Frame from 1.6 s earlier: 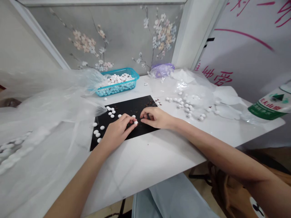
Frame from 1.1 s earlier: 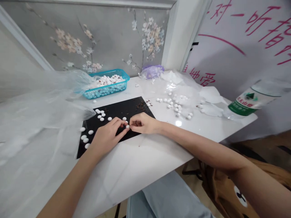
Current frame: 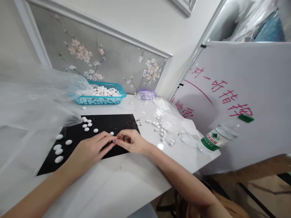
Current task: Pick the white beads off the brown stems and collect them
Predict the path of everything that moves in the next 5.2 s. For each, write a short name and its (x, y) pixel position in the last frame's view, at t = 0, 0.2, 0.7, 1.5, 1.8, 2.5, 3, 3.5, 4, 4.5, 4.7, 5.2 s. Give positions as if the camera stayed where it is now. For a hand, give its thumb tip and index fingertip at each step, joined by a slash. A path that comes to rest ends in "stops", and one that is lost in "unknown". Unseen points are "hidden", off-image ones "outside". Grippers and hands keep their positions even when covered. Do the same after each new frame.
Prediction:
white bead: (114, 141) (130, 126) (153, 126) hidden hidden hidden hidden hidden hidden hidden hidden hidden
white bead: (59, 159) (59, 159) (59, 159) hidden hidden hidden (63, 163) (112, 140) (113, 141) (113, 140) (113, 141) (110, 139)
white bead: (95, 130) (95, 130) (95, 130) (95, 130) (101, 137) (95, 140) stops
left hand: (113, 144)/(115, 140) (112, 145)/(114, 138) (110, 143)/(113, 138) (109, 142)/(111, 138) (105, 139)/(107, 135) (94, 131)/(95, 129) (62, 170)/(61, 165) (113, 142)/(115, 138) (114, 141)/(115, 139) (113, 141)/(114, 141) (113, 141)/(114, 142) (111, 140)/(111, 140)
right hand: (116, 142)/(118, 143) (132, 129)/(134, 131) (154, 129)/(152, 124) (151, 125)/(146, 123) (140, 123)/(137, 122) (124, 138)/(122, 140) (124, 139)/(120, 140) (117, 140)/(119, 142) (117, 140)/(118, 142) (116, 142)/(117, 140) (116, 142)/(115, 139) (123, 135)/(120, 134)

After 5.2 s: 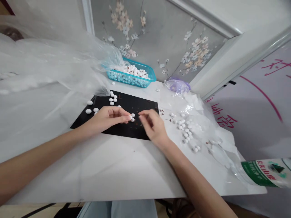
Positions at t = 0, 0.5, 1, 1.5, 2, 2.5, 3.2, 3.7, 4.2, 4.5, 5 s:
white bead: (130, 117) (122, 117) (120, 119) stops
white bead: (116, 112) (116, 112) (116, 112) (117, 112) (117, 102) (113, 96) (114, 98) (116, 101) (130, 118) (131, 121) (130, 122)
left hand: (131, 118)/(130, 118) (124, 118)/(123, 118) (117, 110)/(119, 109) (118, 114)/(118, 113) (120, 104)/(117, 103) (114, 96)/(113, 97) (115, 99)/(115, 99) (116, 100)/(117, 101) (133, 120)/(134, 118) (134, 123)/(133, 122) (133, 124)/(133, 123)
right hand: (143, 118)/(140, 116) (158, 112)/(154, 110) (157, 113)/(154, 112) (161, 112)/(157, 108) (159, 111)/(156, 111) (156, 109)/(156, 111) (156, 114)/(153, 109) (155, 111)/(153, 112) (140, 121)/(139, 119) (140, 122)/(140, 122) (136, 121)/(137, 123)

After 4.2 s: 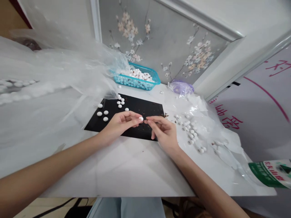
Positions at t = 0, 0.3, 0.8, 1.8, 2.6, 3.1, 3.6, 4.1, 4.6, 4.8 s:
white bead: (141, 119) (141, 121) (140, 123) (140, 125) (130, 127) (130, 117) (128, 119) (125, 120) stops
white bead: (127, 110) (127, 110) (127, 110) (127, 110) (127, 110) (128, 111) (129, 113) (129, 112) (135, 111) (136, 112)
left hand: (143, 120)/(142, 119) (144, 124)/(142, 123) (142, 125)/(142, 124) (142, 128)/(142, 125) (139, 131)/(135, 127) (133, 119)/(133, 110) (131, 116)/(131, 113) (133, 115)/(133, 112) (136, 112)/(137, 111) (135, 112)/(136, 112)
right hand: (149, 122)/(147, 120) (149, 122)/(148, 123) (146, 122)/(146, 124) (145, 123)/(149, 120) (55, 119)/(62, 115) (130, 112)/(134, 114) (164, 111)/(164, 112) (164, 109)/(163, 111) (138, 109)/(138, 113) (139, 109)/(139, 114)

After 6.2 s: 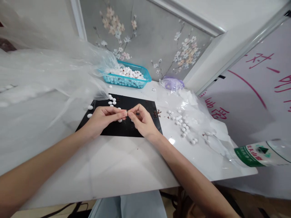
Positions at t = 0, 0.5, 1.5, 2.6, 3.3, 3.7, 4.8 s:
white bead: hidden hidden hidden (89, 109) (116, 131) (116, 132) (115, 134)
left hand: (127, 114)/(126, 115) (116, 109)/(116, 108) (119, 114)/(120, 112) (102, 116)/(101, 112) (115, 133)/(114, 132) (114, 135)/(114, 134) (116, 137)/(114, 135)
right hand: (128, 112)/(131, 114) (173, 117)/(173, 117) (157, 112)/(155, 113) (141, 109)/(140, 111) (131, 116)/(130, 118) (120, 130)/(121, 133) (118, 139)/(115, 139)

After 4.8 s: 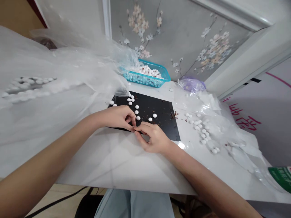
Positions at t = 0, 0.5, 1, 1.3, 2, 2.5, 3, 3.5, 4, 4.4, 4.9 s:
white bead: (134, 128) (131, 122) (137, 121) (139, 120) (135, 125) stops
white bead: hidden hidden hidden hidden (117, 105) (141, 129) (141, 128) (140, 128) (140, 128) (140, 128) (138, 123)
left hand: (135, 131)/(132, 130) (132, 123)/(132, 122) (138, 121)/(138, 117) (139, 122)/(142, 111) (117, 108)/(117, 108) (142, 130)/(140, 128) (141, 130)/(137, 129) (140, 129)/(139, 130) (140, 130)/(139, 130) (141, 130)/(138, 129) (139, 125)/(139, 122)
right hand: (138, 133)/(134, 133) (155, 113)/(153, 115) (164, 108)/(164, 107) (156, 119)/(158, 119) (154, 111)/(153, 113) (146, 124)/(146, 127) (140, 126)/(142, 129) (140, 127)/(152, 125) (139, 128)/(154, 126) (141, 127)/(154, 127) (161, 109)/(169, 112)

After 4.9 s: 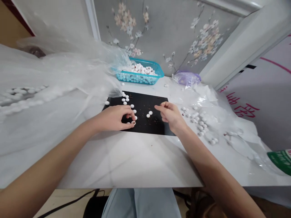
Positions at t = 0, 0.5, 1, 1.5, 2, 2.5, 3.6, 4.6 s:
white bead: (148, 116) (148, 116) (148, 116) (148, 115) (147, 114) (146, 109) hidden hidden
left hand: (134, 124)/(134, 122) (140, 126)/(142, 118) (134, 122)/(136, 114) (132, 123)/(131, 111) (135, 120)/(131, 115) (129, 100)/(127, 102) (102, 89)/(99, 90) (111, 90)/(108, 97)
right hand: (155, 106)/(163, 108) (164, 100)/(161, 97) (158, 100)/(157, 101) (141, 113)/(145, 104) (142, 115)/(142, 109) (146, 111)/(145, 109) (123, 110)/(127, 114) (141, 118)/(143, 122)

